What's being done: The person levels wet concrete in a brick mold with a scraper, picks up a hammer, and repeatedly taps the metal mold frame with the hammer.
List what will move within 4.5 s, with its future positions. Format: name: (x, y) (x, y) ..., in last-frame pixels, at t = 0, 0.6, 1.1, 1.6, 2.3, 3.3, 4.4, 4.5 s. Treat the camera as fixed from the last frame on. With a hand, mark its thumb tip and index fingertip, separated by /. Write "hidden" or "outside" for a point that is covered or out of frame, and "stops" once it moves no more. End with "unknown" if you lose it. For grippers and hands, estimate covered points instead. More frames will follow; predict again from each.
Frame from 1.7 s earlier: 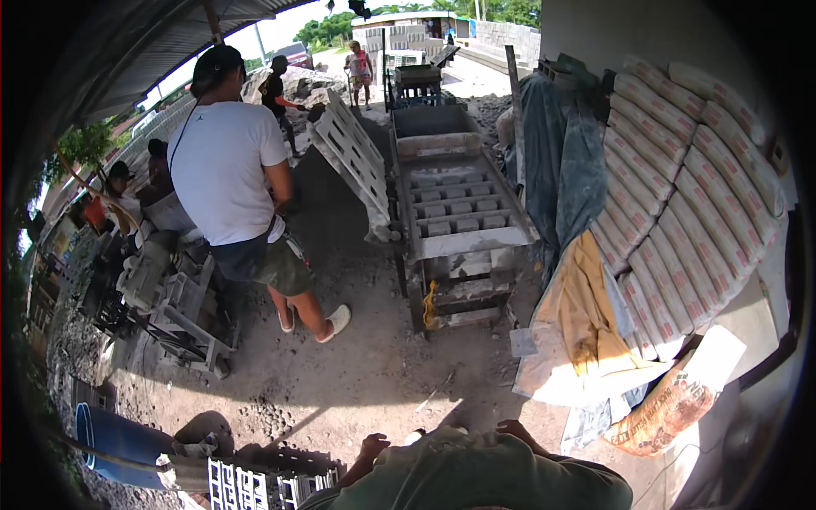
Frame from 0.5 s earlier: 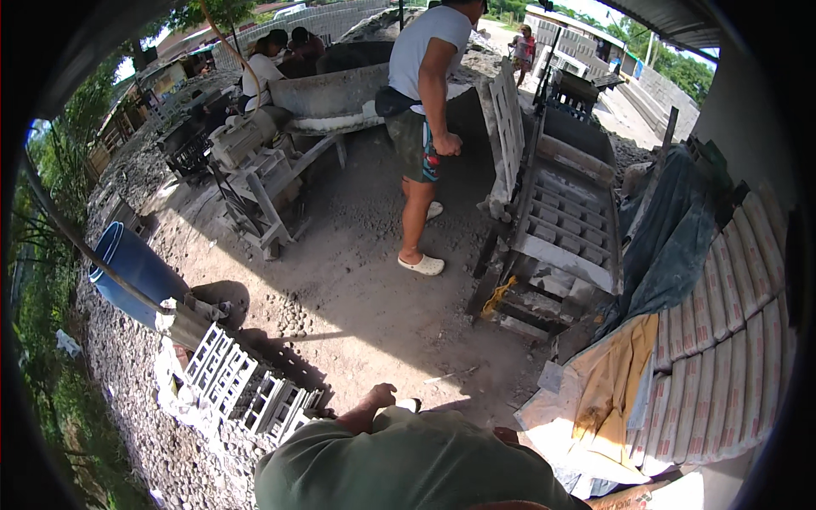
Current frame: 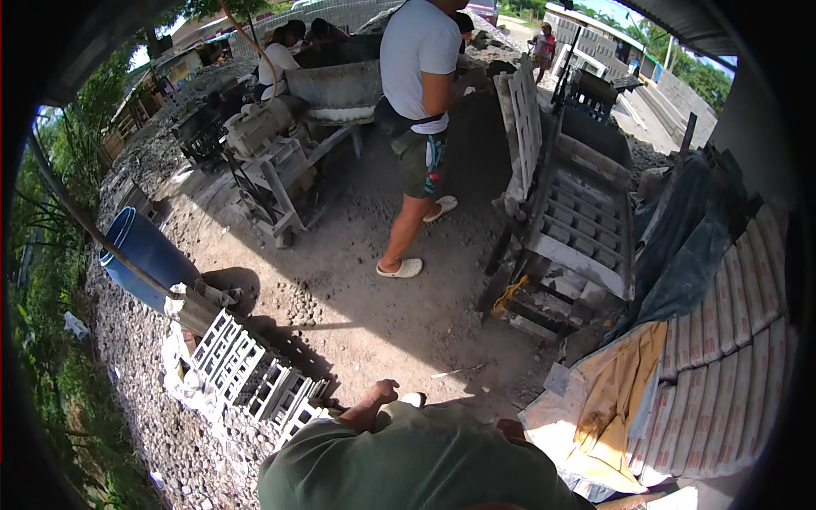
right hand: (495, 429)/(493, 427) (496, 428)/(495, 427) (490, 430)/(493, 429) (494, 423)/(493, 422) (491, 432)/(493, 427) (488, 434)/(490, 432) (487, 405)/(484, 406) (484, 399)/(481, 399)

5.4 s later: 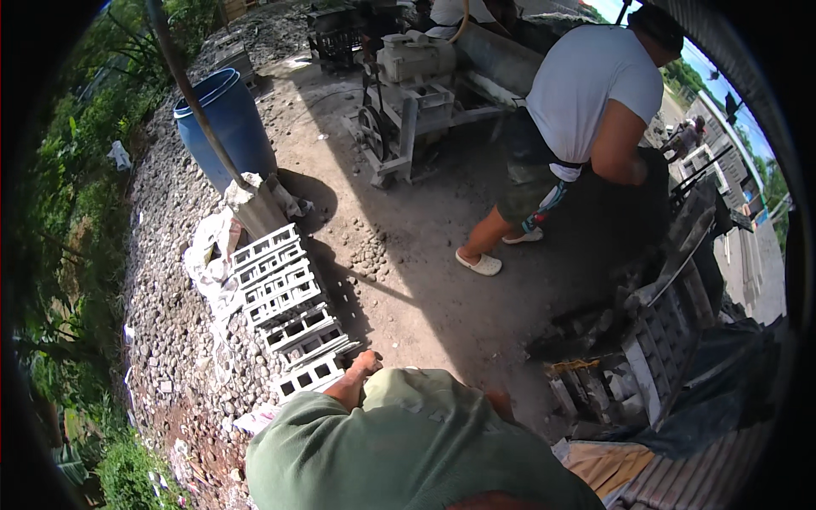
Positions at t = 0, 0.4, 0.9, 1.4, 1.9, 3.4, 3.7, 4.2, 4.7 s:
left hand: (380, 363)/(383, 357) (378, 358)/(381, 352) (380, 357)/(385, 350) (383, 361)/(387, 354) (375, 364)/(379, 356) (376, 356)/(367, 360) (365, 372)/(361, 372) (373, 376)/(369, 374) (401, 357)/(402, 351)
right hand: (484, 390)/(485, 387) (493, 385)/(496, 381) (498, 381)/(497, 380) (495, 394)/(497, 397) (488, 391)/(488, 389) (498, 345)/(495, 358) (499, 347)/(495, 356) (500, 390)/(501, 397) (497, 425)/(494, 426)

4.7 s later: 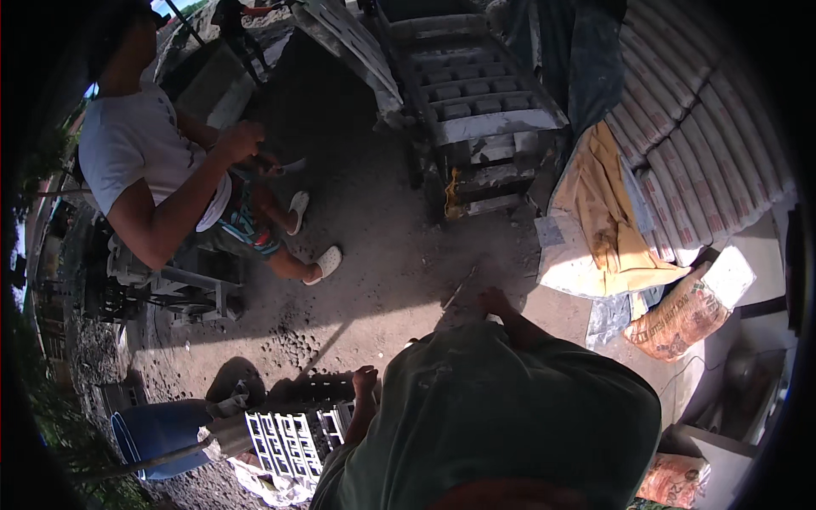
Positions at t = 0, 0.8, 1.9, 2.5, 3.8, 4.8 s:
left hand: (378, 369)/(374, 365) (478, 284)/(477, 280) (445, 143)/(445, 151) (479, 125)/(476, 131) (351, 73)/(323, 79) (422, 345)/(415, 348)
right hand: (481, 296)/(482, 298) (553, 325)/(552, 330) (572, 119)/(572, 124) (557, 121)/(556, 128) (509, 67)/(510, 56) (376, 88)/(387, 60)

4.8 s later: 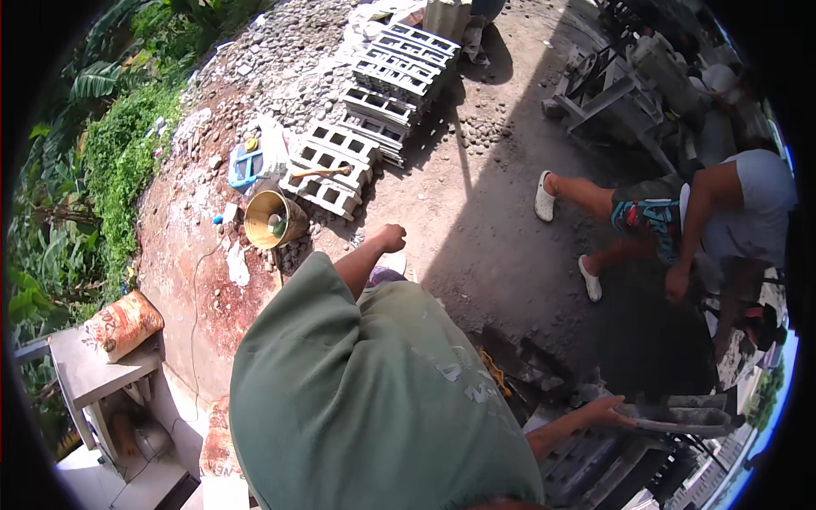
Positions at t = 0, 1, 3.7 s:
hammer with orange and black handle: (321, 172) (336, 172) (689, 483)
left hand: (403, 244)/(405, 236) (313, 197)/(310, 195) (716, 482)/(714, 475)
right hand: (625, 397)/(635, 425) (473, 284)/(477, 290) (679, 431)/(693, 429)

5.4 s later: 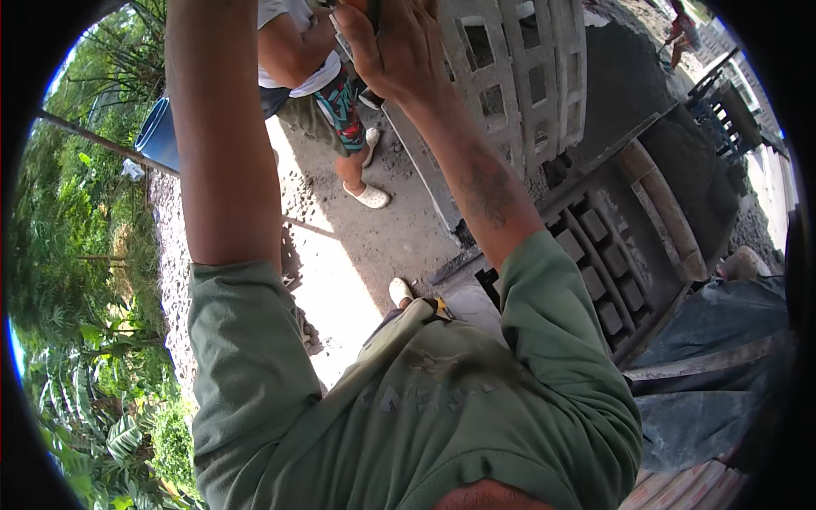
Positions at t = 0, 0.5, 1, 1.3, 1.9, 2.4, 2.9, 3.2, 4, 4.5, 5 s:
hammer with orange and black handle: (371, 13) (396, 116) (313, 6) (460, 71) (496, 132) (414, 13) (481, 143) (425, 135) (384, 260) (371, 294) (382, 282)
right hand: outside (395, 153)/(417, 104) (327, 49)/outside (442, 105)/(485, 72) (473, 151)/(504, 118) (389, 43)/outside (461, 164)/(500, 135) (408, 161)/(446, 120) (388, 254)/(383, 223) (391, 308)/(363, 275) (396, 267)/(381, 241)

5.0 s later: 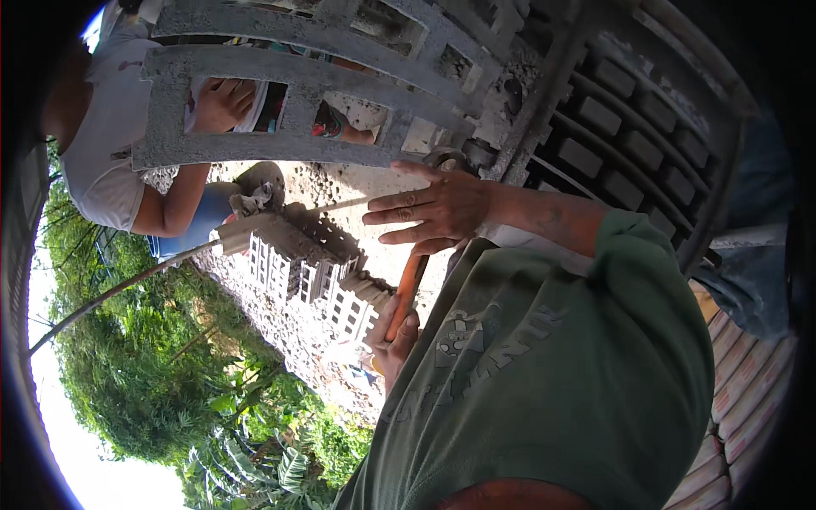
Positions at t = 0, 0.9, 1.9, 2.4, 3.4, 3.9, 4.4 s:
hammer with orange and black handle: (413, 269) (478, 108) (512, 36) (509, 46) (479, 134) (461, 170) (395, 224)
left hand: (410, 318)/(396, 301) (470, 175)/(448, 145) (507, 92)/(483, 68) (510, 89)/(487, 65) (472, 206)/(453, 172) (456, 238)/(438, 204) (402, 281)/(386, 246)
right hand: (416, 252)/(383, 238) (505, 30)/(524, 5) outside outside (488, 61)/(515, 32) (465, 93)/(480, 44) (376, 216)/(361, 147)

